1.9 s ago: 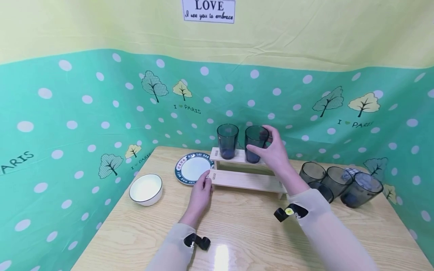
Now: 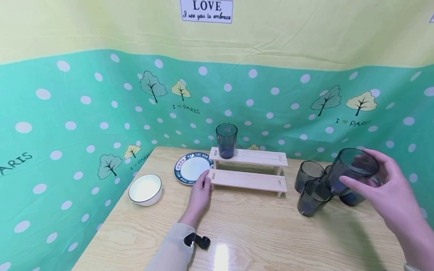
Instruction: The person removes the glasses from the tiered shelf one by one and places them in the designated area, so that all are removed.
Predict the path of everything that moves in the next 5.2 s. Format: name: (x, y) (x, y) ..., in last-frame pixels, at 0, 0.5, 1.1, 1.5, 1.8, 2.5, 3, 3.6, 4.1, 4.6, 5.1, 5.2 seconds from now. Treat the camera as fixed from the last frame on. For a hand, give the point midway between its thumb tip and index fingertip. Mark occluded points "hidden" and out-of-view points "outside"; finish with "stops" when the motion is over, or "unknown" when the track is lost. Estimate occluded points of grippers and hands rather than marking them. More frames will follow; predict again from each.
dark smoky glass tumbler: (351, 172) (364, 185) (356, 199) (349, 202) (345, 202) stops
right hand: (352, 164) (367, 177) (362, 190) (355, 193) (352, 194) (348, 193) (349, 193) (343, 174) (306, 152) (268, 140) (247, 134) (244, 133)

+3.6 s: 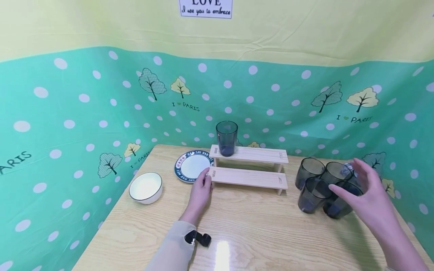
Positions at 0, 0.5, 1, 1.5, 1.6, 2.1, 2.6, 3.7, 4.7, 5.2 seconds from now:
dark smoky glass tumbler: (227, 139) (227, 139) (227, 139) (227, 139) (227, 139) (227, 139) (227, 139) (231, 143) (252, 158) (266, 171)
right hand: (344, 171) (307, 150) (269, 137) (248, 131) (245, 131) (231, 129) (225, 129) (228, 133) (250, 149) (265, 162)

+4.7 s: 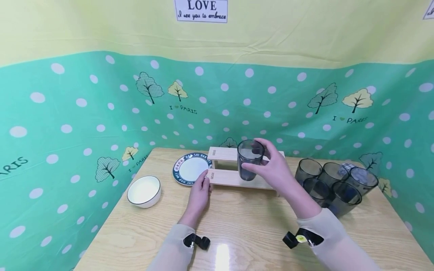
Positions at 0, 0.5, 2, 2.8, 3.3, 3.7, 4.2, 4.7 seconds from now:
dark smoky glass tumbler: (250, 160) (264, 172) (352, 192) (390, 197) (391, 202) (384, 205) (376, 207) (372, 207)
right hand: (247, 151) (262, 164) (355, 184) (397, 186) (399, 193) (391, 196) (385, 197) (384, 199)

